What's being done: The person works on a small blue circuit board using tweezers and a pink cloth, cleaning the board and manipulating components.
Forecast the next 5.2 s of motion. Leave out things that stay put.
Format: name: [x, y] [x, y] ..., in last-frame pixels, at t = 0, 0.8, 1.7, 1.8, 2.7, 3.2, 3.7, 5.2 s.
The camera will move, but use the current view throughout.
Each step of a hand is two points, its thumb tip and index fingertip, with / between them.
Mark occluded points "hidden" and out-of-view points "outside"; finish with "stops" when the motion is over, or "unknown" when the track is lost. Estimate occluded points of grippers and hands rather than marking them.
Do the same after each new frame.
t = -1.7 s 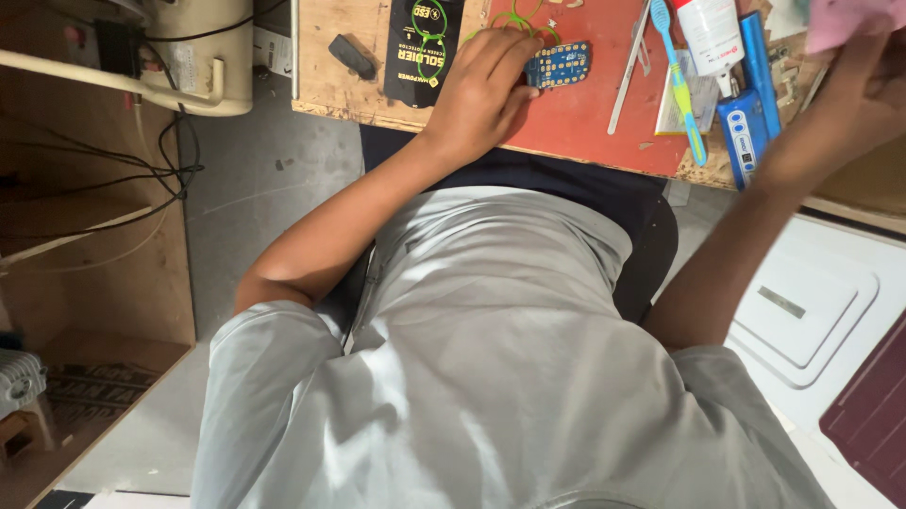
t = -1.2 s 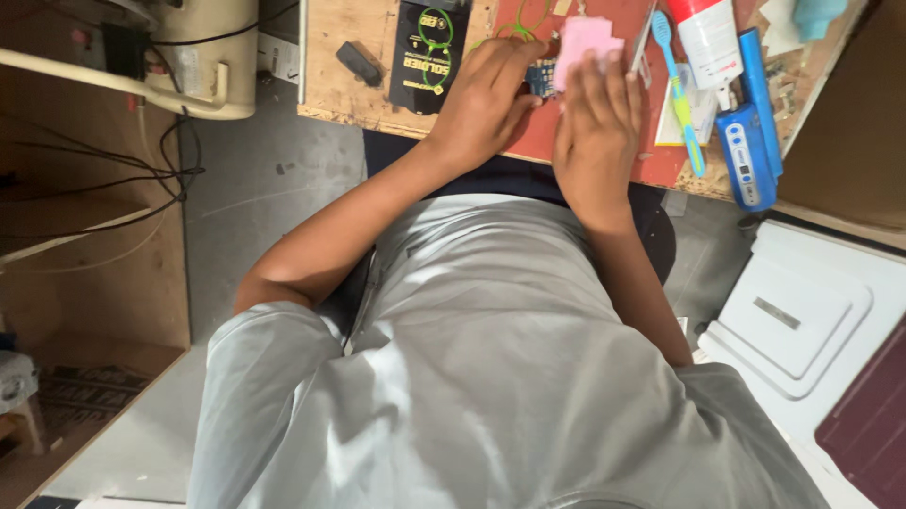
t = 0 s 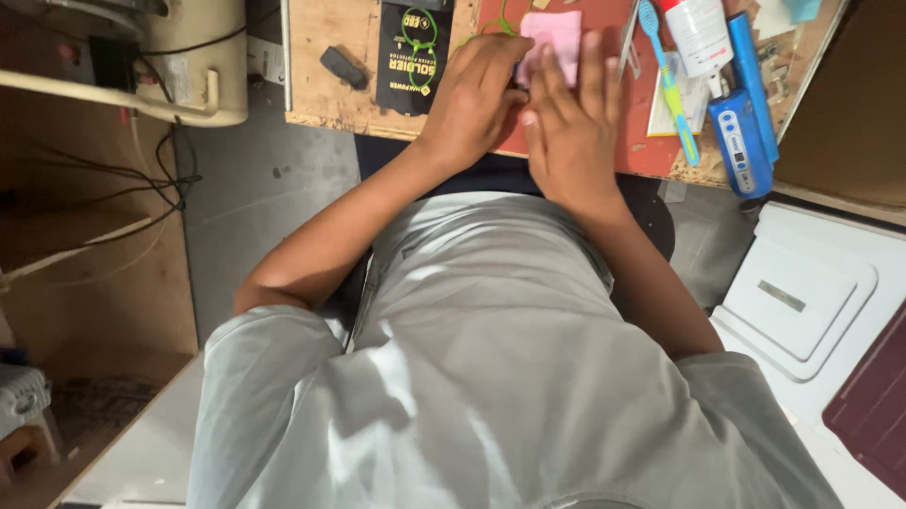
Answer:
pink cloth: [551, 47] [549, 55] [541, 65] [547, 74] hidden hidden hidden hidden
small scalpel blade: [634, 61] [634, 61] [634, 61] [634, 61] [634, 61] [620, 49] [618, 49] [611, 64]
left hand: [517, 97]/[524, 43] [520, 98]/[524, 42] [518, 101]/[525, 46] [517, 100]/[525, 45] [532, 108]/[527, 46] [503, 87]/[511, 55] stops
right hand: [527, 111]/[534, 62] [531, 117]/[530, 84] [537, 99]/[530, 74] [542, 106]/[537, 83] [682, 69]/[687, 51] [634, 79]/[635, 55] [630, 72]/[635, 67] [623, 86]/[629, 85]

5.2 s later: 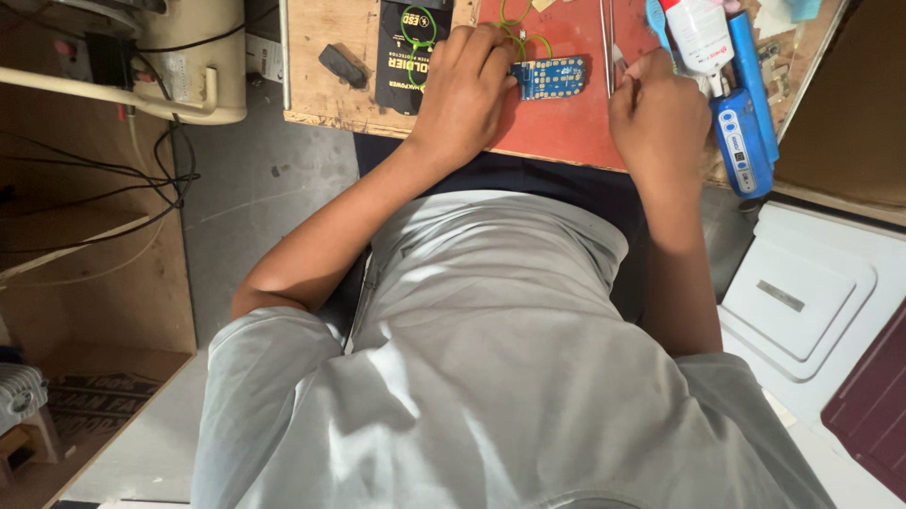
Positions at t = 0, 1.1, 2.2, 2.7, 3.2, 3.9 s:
small scalpel blade: [619, 61] [616, 100] [622, 93] [548, 83] [539, 91] [537, 93]
right hand: [630, 83]/[636, 82] [617, 113]/[630, 119] [629, 113]/[636, 113] [552, 95]/[558, 86] [541, 103]/[545, 103] [538, 103]/[547, 123]

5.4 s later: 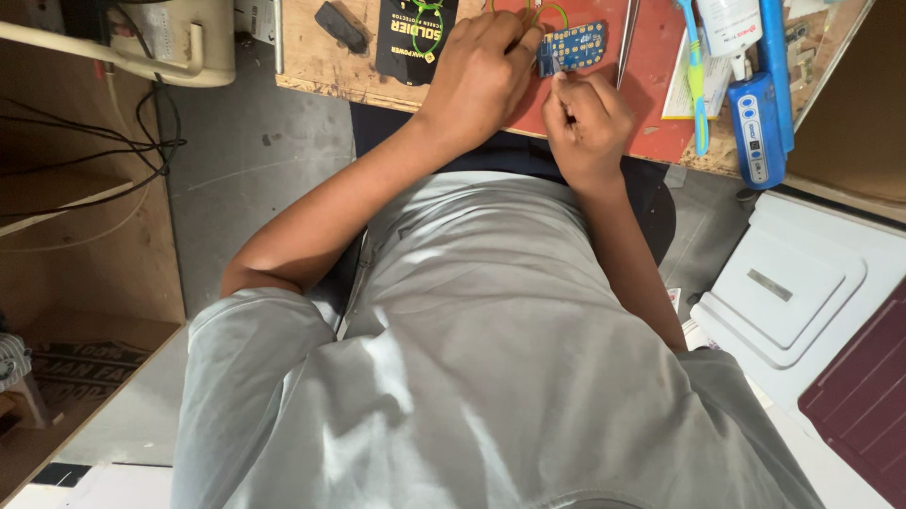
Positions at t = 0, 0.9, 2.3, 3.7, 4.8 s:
small scalpel blade: [558, 68] [568, 58] [561, 68] [581, 62] [568, 69]
right hand: [554, 78]/[557, 85] [570, 67]/[576, 67] [563, 76]/[570, 86] [578, 68]/[585, 85] [561, 78]/[568, 90]

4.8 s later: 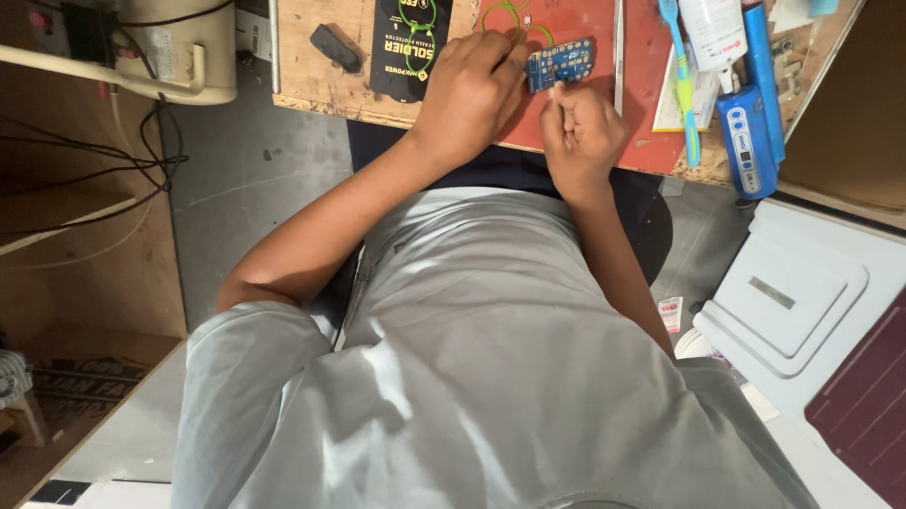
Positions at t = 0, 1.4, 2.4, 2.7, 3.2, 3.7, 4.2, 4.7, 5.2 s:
small blue circuit board: [552, 66] [552, 65] [554, 65] [549, 44] [551, 48] [559, 58] [560, 94] [560, 75] [557, 70]
small scalpel blade: [556, 82] [547, 82] [570, 80] [613, 74] [605, 70] [611, 73] [655, 60] [636, 58] [638, 59]
left hand: [521, 76]/[530, 38] [523, 75]/[528, 47] [527, 79]/[535, 43] [520, 73]/[519, 59] [523, 77]/[533, 59] [523, 83]/[545, 62] [525, 105]/[545, 94] [527, 81]/[540, 52] [507, 52]/outside
right hand: [550, 91]/[557, 103] [544, 95]/[552, 103] [560, 84]/[567, 103] [611, 83]/[614, 91] [603, 78]/[607, 84] [613, 82]/[621, 80] [649, 77]/[654, 66] [639, 80]/[643, 69] [711, 83]/[715, 68]

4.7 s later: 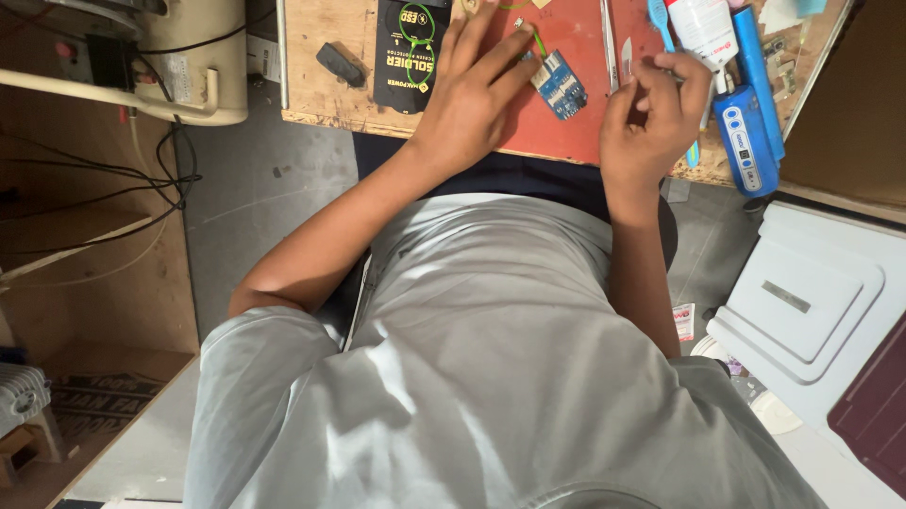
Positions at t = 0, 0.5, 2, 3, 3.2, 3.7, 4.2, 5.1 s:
metal tweezers: [610, 54] [610, 54] [704, 87] [611, 141] [610, 142] [611, 143] [599, 144] [608, 141]
green wire loops: [510, 24] [497, 19] [440, 45] stops
left hand: [523, 86]/[534, 58] [503, 60]/outside [513, 84]/[531, 49] [519, 87]/[535, 54] [522, 86]/[536, 54] [523, 90]/[536, 64] [522, 92]/[537, 67] [528, 93]/[538, 60]
right hand: [632, 81]/[635, 70] [704, 81]/[707, 66] [692, 58]/[699, 30] [579, 98]/[598, 111] [580, 98]/[598, 111] stops

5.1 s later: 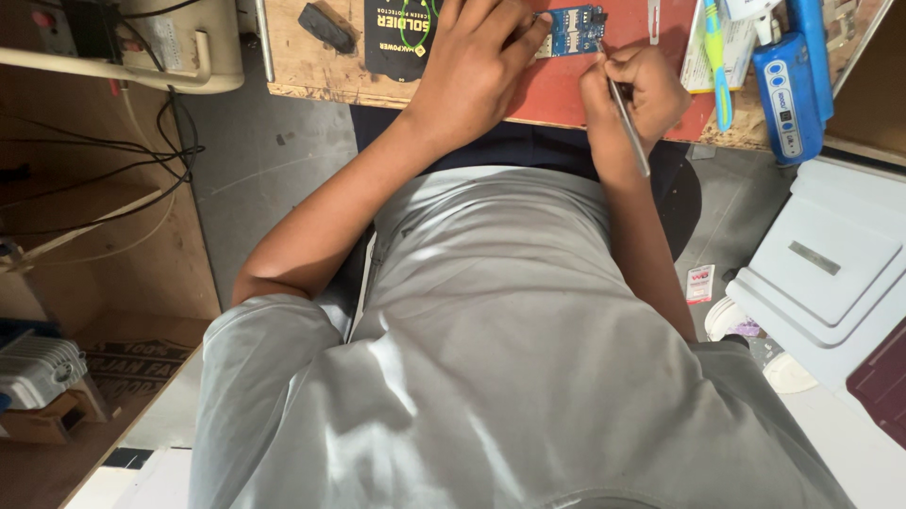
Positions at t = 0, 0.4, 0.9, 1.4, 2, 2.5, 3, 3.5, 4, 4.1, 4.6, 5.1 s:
small blue circuit board: [563, 33] [564, 33] [566, 32] [563, 32] [563, 35] [562, 33] [560, 34] [560, 35] [550, 27] [555, 38] [626, 44] [633, 52]
metal tweezers: [624, 112] [618, 114] [626, 114] [616, 115] [618, 114] [617, 112] [621, 112] [631, 109] [642, 107] [654, 105] [719, 126] [728, 133]
left hand: [534, 60]/[545, 20] [536, 62]/[545, 20] [525, 56]/[543, 15] [536, 72]/[562, 45] [539, 74]/[563, 48] [537, 70]/[564, 43] [534, 61]/[558, 29] [528, 65]/[540, 13] [504, 16]/outside [510, 22]/[533, 3] [565, 16]/[571, 39] [604, 93]/[627, 34]
right hand: [600, 59]/[614, 75] [597, 60]/[613, 79] [603, 56]/[621, 75] [595, 57]/[612, 78] [588, 62]/[610, 79] [589, 59]/[609, 79] [595, 62]/[614, 79] [604, 56]/[623, 71] [615, 53]/[638, 66] [623, 48]/[647, 60] [627, 107]/[718, 10] [640, 116]/[733, 35]

